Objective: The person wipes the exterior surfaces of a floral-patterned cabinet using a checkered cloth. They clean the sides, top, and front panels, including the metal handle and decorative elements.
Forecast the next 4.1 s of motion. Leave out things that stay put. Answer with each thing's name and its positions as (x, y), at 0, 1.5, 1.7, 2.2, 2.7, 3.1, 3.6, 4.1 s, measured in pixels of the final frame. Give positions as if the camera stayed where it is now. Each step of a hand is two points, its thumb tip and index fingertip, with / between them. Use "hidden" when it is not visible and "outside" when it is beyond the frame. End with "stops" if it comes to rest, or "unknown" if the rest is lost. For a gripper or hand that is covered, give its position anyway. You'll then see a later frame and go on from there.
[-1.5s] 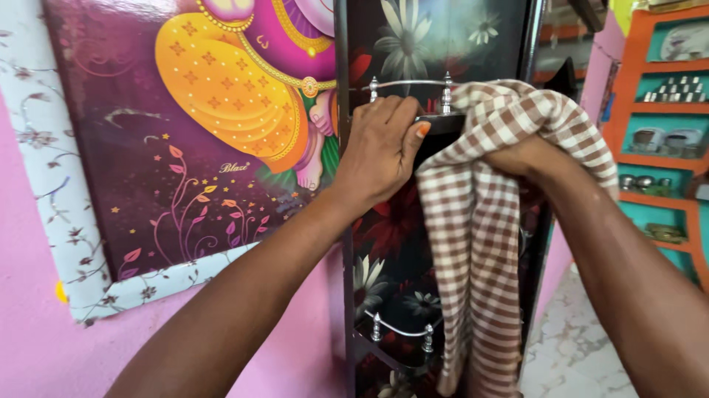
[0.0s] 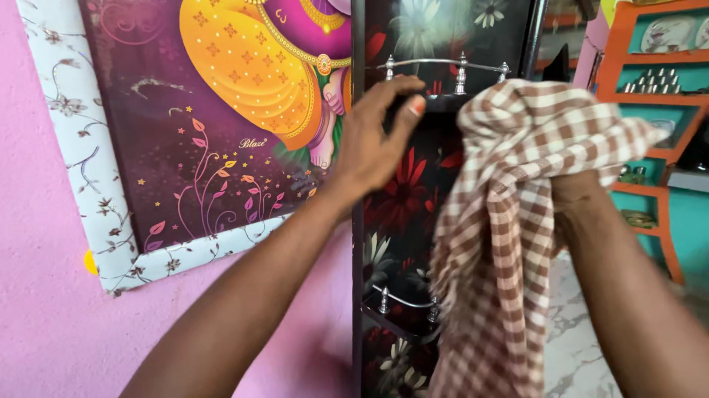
brown and white checkered cloth: (507, 210) (393, 223) (387, 225) (411, 243) (399, 244) (401, 252) (396, 268) (394, 233)
left hand: (424, 106)/(419, 81) (442, 86)/(437, 69) (444, 79)/(429, 76) (466, 80)/(446, 76) (458, 84)/(440, 85) (427, 88)/(414, 85) (360, 148)/(366, 131) (362, 75)/(353, 73)
right hand: (502, 149)/(500, 132) (444, 43)/(443, 72) (447, 44)/(447, 81) (463, 47)/(455, 81) (457, 49)/(451, 86) (458, 48)/(442, 83) (458, 52)/(443, 87) (467, 44)/(449, 79)

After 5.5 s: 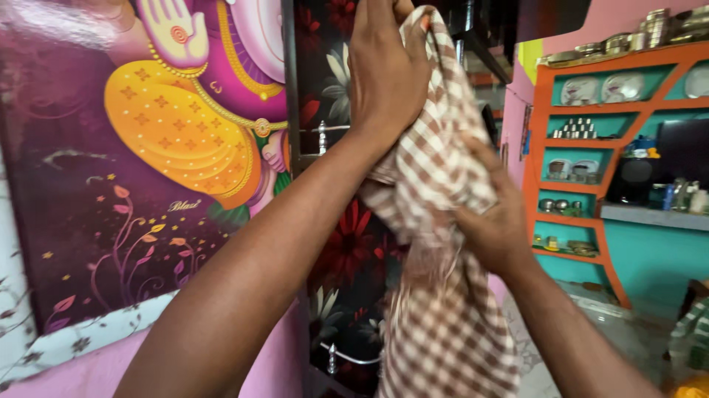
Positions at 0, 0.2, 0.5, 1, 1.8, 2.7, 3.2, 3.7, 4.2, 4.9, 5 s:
brown and white checkered cloth: (441, 227) (469, 201) (484, 168) (480, 139) (475, 104) (460, 136) (473, 171) (503, 296) (521, 241) (609, 285) (596, 275)
left hand: (422, 18)/outside (459, 100)/(476, 69) (448, 112)/(480, 78) (407, 69)/(407, 49) (395, 80)/(392, 64) (437, 46)/(440, 28) (482, 114)/(490, 92) (473, 261)/(462, 256) (488, 252)/(485, 223) (564, 289)/(538, 194) (565, 266)/(538, 181)
right hand: (448, 202)/(473, 131) (515, 130)/(566, 80) (491, 104)/(564, 35) unknown

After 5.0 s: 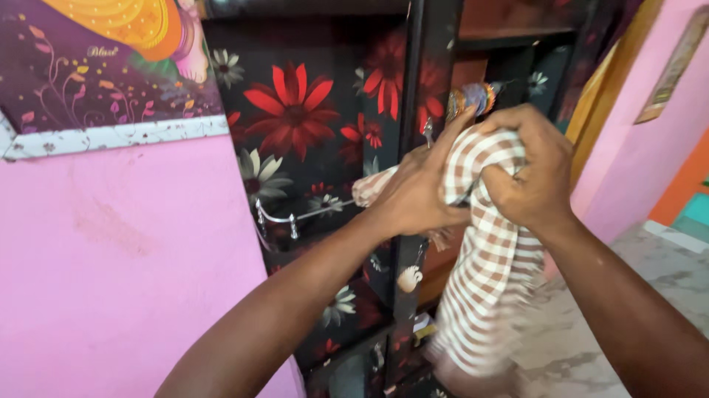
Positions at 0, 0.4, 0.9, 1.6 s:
brown and white checkered cloth: (487, 238) (425, 208) (526, 145) (493, 188)
left hand: (470, 218)/(464, 108) (389, 155)/(378, 135) (341, 185)/(318, 173) (323, 211)/(316, 210)
right hand: (493, 163)/(487, 129) (430, 247)/(464, 151) (484, 170)/(543, 111) (418, 242)/(413, 217)

